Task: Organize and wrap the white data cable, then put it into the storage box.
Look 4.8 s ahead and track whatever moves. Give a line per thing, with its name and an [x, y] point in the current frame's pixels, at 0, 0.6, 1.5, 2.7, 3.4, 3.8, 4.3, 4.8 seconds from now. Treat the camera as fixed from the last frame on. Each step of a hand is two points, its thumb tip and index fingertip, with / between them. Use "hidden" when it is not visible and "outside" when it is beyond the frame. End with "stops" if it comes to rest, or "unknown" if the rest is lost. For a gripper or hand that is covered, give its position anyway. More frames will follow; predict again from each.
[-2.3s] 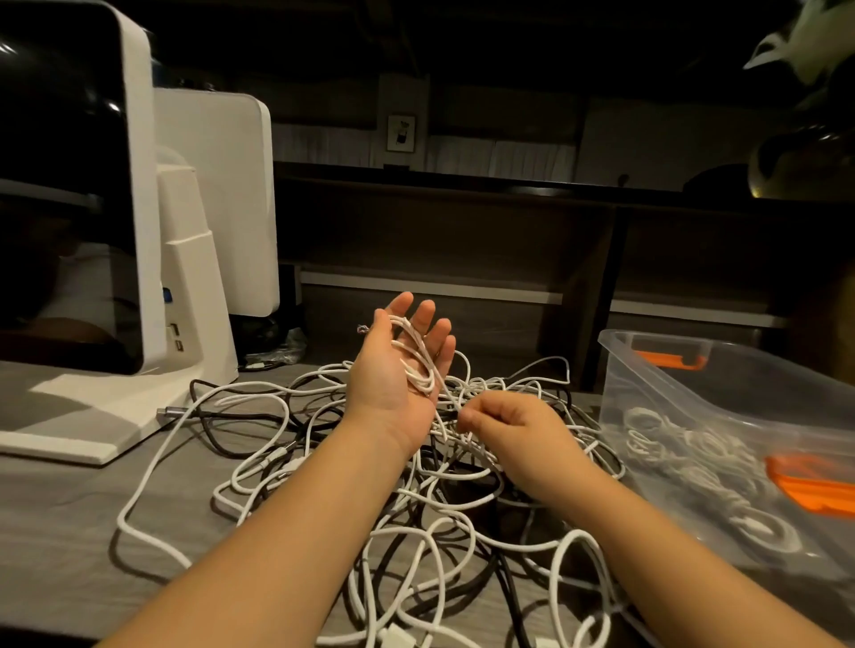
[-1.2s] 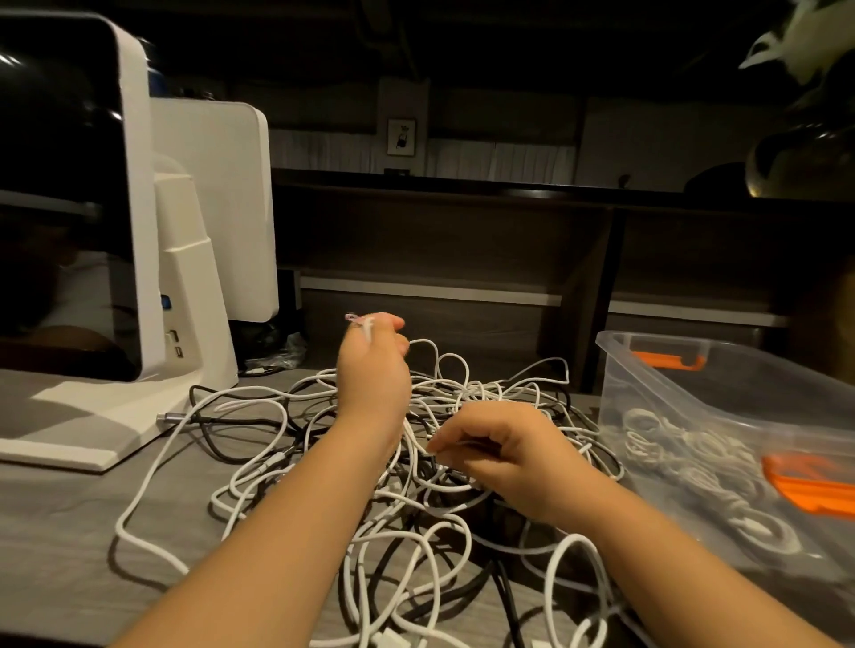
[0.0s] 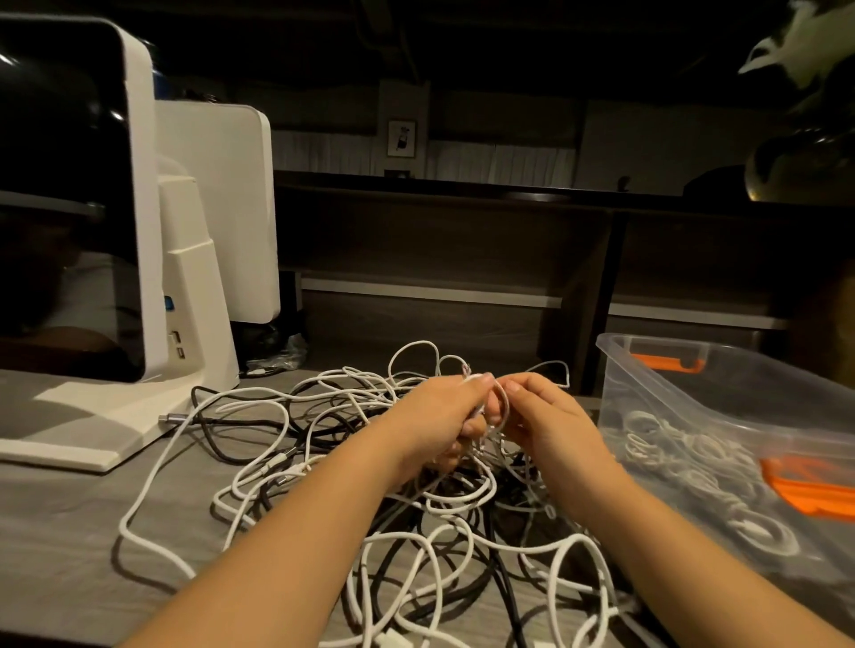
white data cable: [478, 412] [454, 383] [381, 374] [451, 448] [461, 370] [413, 360] [414, 362] [406, 378]
left hand: [491, 373]/[499, 414] [445, 323]/[474, 335] [346, 317]/[369, 321] [524, 432]/[490, 448] [458, 341]/[481, 364] [393, 289]/[421, 303] [379, 314]/[422, 319] [400, 324]/[418, 328]
right hand: [501, 387]/[480, 392] [459, 435]/[453, 447] [447, 428]/[436, 427] [463, 421]/[461, 415] [464, 405]/[451, 406] [466, 434]/[457, 426] [475, 382]/[451, 391] [434, 443]/[416, 450]

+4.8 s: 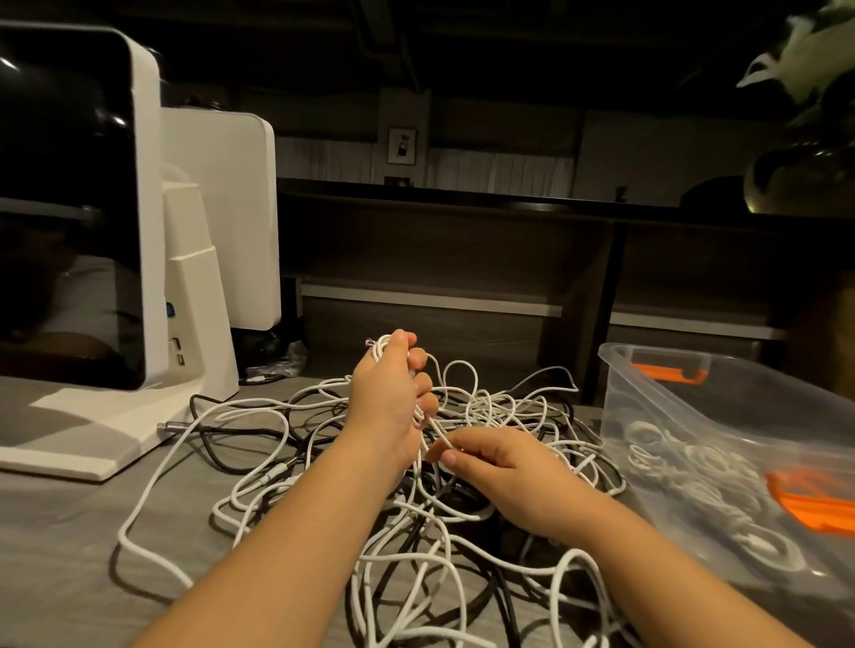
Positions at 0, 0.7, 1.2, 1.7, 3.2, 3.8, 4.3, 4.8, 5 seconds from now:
white data cable: [409, 387] [407, 397] [434, 457] [449, 472] [415, 395] [388, 376] [438, 416] [444, 465] [454, 439]
left hand: [404, 333]/[421, 338] [388, 323]/[414, 345] [496, 372]/[489, 442] [527, 433]/[510, 457] [427, 302]/[448, 323] [344, 314]/[375, 321] [437, 321]/[458, 366] [525, 446]/[507, 460] [507, 453]/[498, 463]
right hand: [437, 454]/[418, 461] [437, 461]/[433, 478] [455, 436]/[463, 432] [476, 437]/[479, 428] [464, 442]/[465, 434] [458, 428]/[450, 437] [455, 438]/[447, 437] [480, 440]/[478, 429] [481, 404]/[478, 412]

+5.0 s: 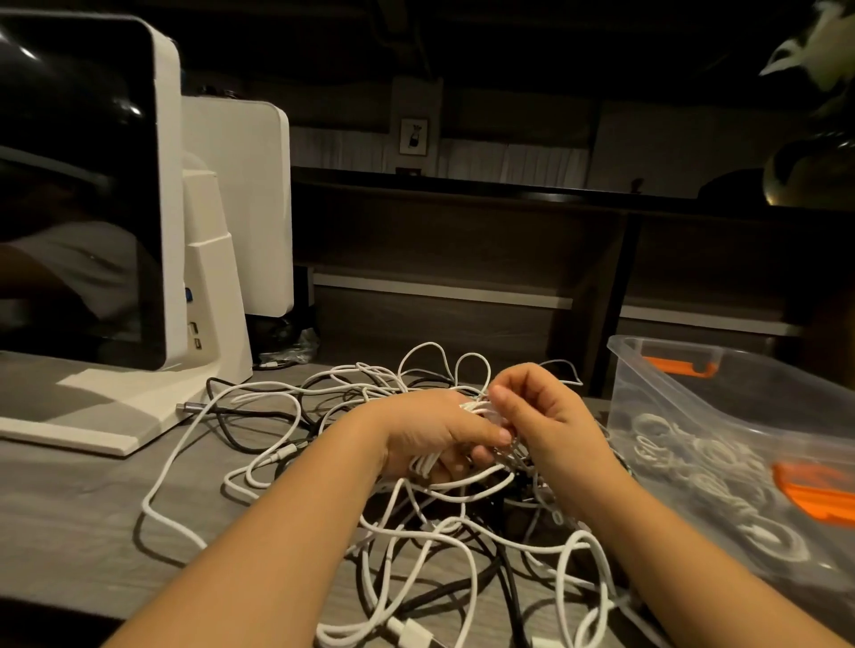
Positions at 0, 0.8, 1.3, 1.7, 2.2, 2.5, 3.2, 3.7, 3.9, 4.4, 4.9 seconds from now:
white data cable: [461, 425] [427, 350] [403, 350] [404, 365] [456, 444] [465, 465] [489, 419] [504, 424] [527, 450] [470, 379] [477, 390]
left hand: [512, 439]/[503, 449] [404, 299]/[437, 313] [367, 302]/[401, 299] [378, 301]/[403, 307] [494, 348]/[499, 418] [548, 405]/[533, 463] [514, 457]/[524, 458] [522, 457]/[508, 465] [553, 485]/[529, 489] [493, 374]/[479, 374] [483, 353]/[473, 387]
right hand: [488, 391]/[485, 399] [474, 418]/[473, 415] [462, 420]/[450, 432] [479, 404]/[456, 411] [467, 417]/[480, 404] [487, 430]/[491, 427] [476, 414]/[482, 419] [514, 374]/[515, 371] [504, 380]/[512, 385] [484, 414]/[477, 423] [474, 430]/[464, 438]

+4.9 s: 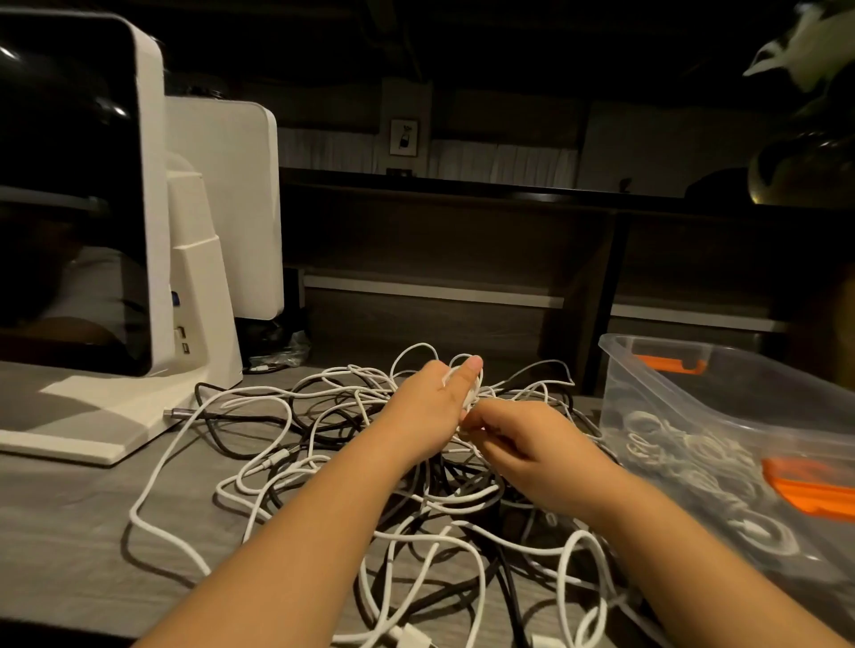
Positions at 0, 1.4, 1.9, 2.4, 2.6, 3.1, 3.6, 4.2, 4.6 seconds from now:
white data cable: [470, 391] [477, 383] [489, 400] [484, 390] [488, 395] [502, 394] [501, 394] [513, 401] [503, 412]
left hand: [477, 354]/[466, 388] [480, 354]/[465, 388] [490, 365]/[488, 394] [485, 373]/[490, 383] [489, 382]/[501, 390] [502, 377]/[521, 381] [493, 368]/[506, 376] [511, 376]/[527, 376] [501, 389]/[517, 384]
right hand: [468, 432]/[458, 439] [478, 392]/[495, 428] [498, 381]/[495, 389] [489, 387]/[479, 398] [486, 390]/[484, 400] [505, 380]/[496, 380] [499, 378]/[493, 376] [501, 381]/[494, 381] [506, 395]/[513, 399]

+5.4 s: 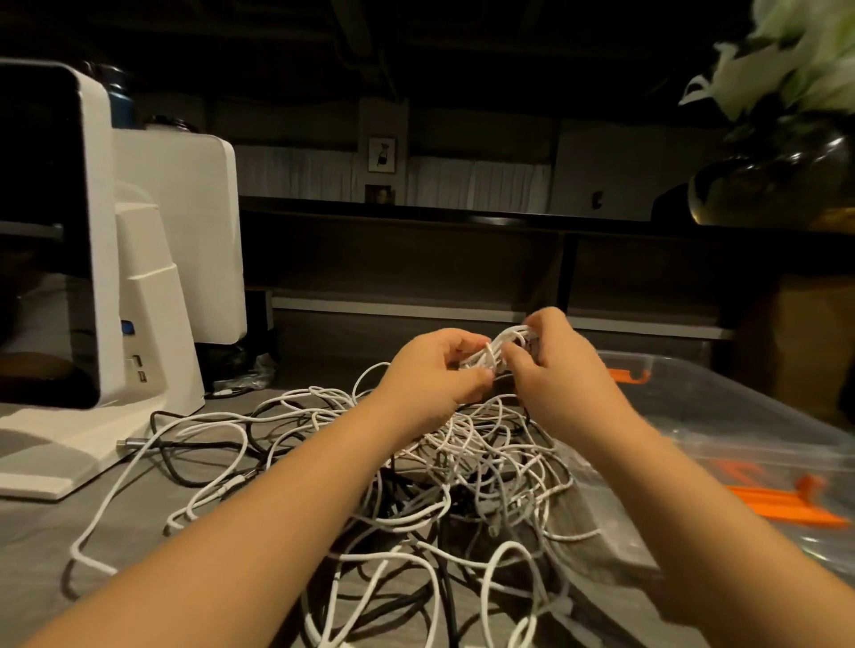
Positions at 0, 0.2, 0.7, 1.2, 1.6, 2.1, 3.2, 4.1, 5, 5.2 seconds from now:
white data cable: [497, 351] [546, 359] [632, 459] stops
white data cable: hidden hidden hidden hidden hidden [397, 523] [457, 366] [503, 330] [476, 357] [459, 368]
left hand: [486, 376]/[492, 348] [536, 371]/[548, 344] [645, 365]/[647, 321] [477, 383]/[491, 389] [423, 402]/[440, 399] [386, 350]/[415, 386] [363, 342]/[376, 342] [421, 405]/[418, 428] [362, 353]/[364, 359] [369, 339]/[379, 352]
right hand: [507, 337]/[518, 337] [566, 327]/[575, 335] [685, 353]/[691, 353] [491, 364]/[487, 378] [446, 421]/[445, 432] [397, 518]/[403, 519] [507, 363]/[483, 386] [530, 352]/[512, 346] [520, 367]/[492, 384] [503, 372]/[472, 410]

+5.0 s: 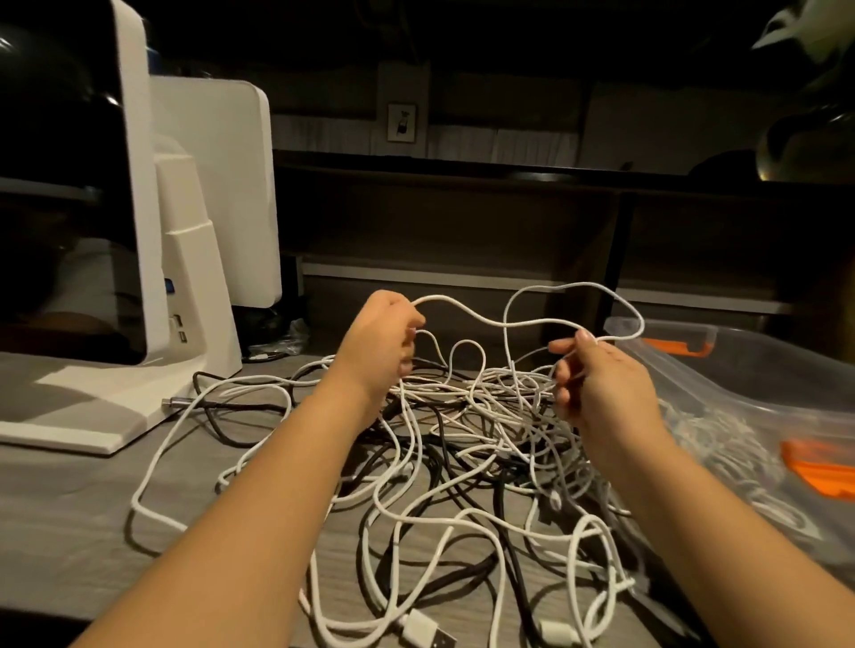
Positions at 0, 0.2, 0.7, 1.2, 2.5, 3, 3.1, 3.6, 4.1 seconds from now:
white data cable: [534, 321] [516, 333] [505, 340] [481, 344] [420, 377] [415, 396] [418, 405] [483, 396] [463, 414]
left hand: [412, 315]/[416, 321] [420, 300]/[433, 313] [425, 309]/[430, 311] [469, 321]/[479, 327] [372, 285]/[415, 298] [346, 297]/[377, 314] [361, 298]/[395, 320] [498, 347]/[503, 404] [512, 407]/[500, 430]
right hand: [580, 333]/[549, 351] [561, 338]/[525, 377] [527, 352]/[558, 332] [479, 357]/[478, 348] [447, 405]/[457, 429] [457, 418]/[460, 432] [456, 434]/[460, 450] [472, 394]/[474, 373] [471, 396]/[470, 395]

